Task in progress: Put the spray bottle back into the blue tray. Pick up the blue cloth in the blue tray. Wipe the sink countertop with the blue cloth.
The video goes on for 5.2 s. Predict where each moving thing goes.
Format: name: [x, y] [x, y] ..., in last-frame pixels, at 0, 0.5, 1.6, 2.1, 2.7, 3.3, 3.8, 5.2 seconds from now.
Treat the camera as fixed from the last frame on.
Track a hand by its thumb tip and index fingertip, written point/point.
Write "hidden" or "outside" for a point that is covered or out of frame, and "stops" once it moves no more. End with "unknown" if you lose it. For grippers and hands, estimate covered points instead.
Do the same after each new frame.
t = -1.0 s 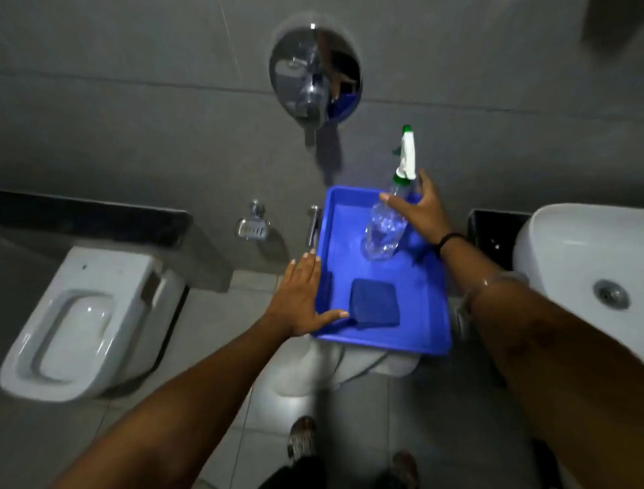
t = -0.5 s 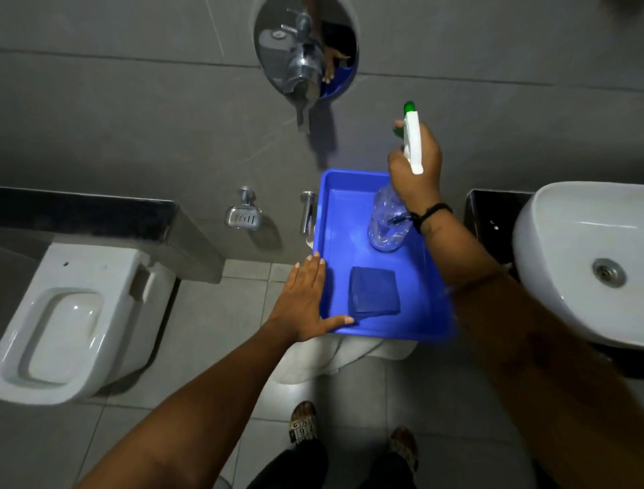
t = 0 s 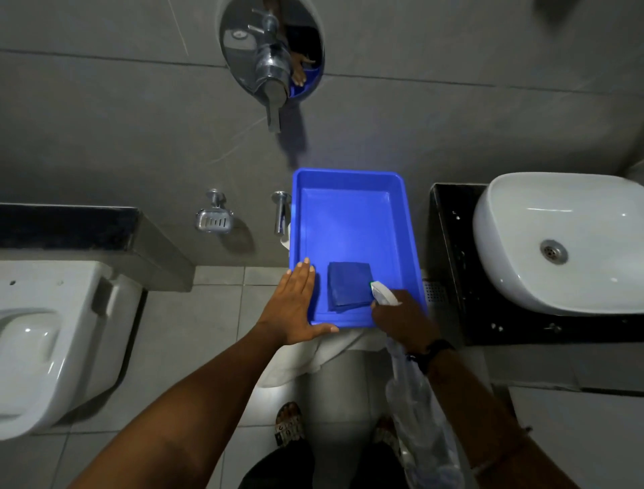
clear spray bottle with white and green trigger: [413, 393] [412, 393] [365, 192] [359, 181] stops
folded blue cloth: [350, 284] [350, 284] [350, 284] [350, 284] [351, 283] [374, 273] [476, 295] [488, 306]
left hand: [338, 328]/[313, 267] [335, 331]/[307, 268] [336, 261]/[309, 204] [341, 260]/[310, 219] [339, 282]/[330, 287] [364, 269]/[368, 274] [464, 287]/[459, 288] [525, 359]/[491, 303]
right hand: [370, 304]/[373, 306] [368, 300]/[375, 302] [364, 163]/[358, 133] [354, 151]/[365, 139] [356, 284]/[369, 284] [378, 273]/[377, 267] [501, 300]/[505, 303] [560, 267]/[561, 277]

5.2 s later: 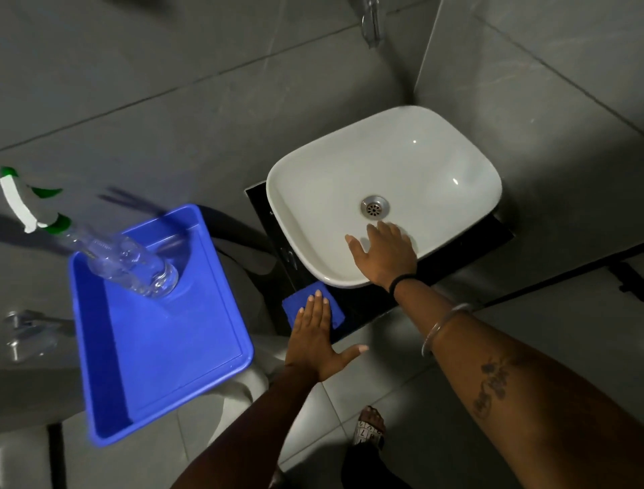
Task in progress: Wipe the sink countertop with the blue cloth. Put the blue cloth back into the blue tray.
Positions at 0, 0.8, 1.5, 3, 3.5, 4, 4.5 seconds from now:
folded blue cloth: [312, 308] [247, 192] [310, 308] [486, 253] [360, 326] [192, 383] [139, 370]
left hand: [363, 346]/[325, 297] [275, 250]/[267, 191] [355, 355]/[321, 292] [357, 253]/[308, 216] [338, 290]/[301, 239] [185, 375]/[197, 362] [156, 371]/[146, 375]
right hand: [352, 239]/[371, 240] [357, 241]/[368, 230] [360, 268]/[363, 250] [433, 267]/[466, 238] [345, 351]/[344, 310] [214, 362]/[211, 339] [173, 344]/[182, 327]

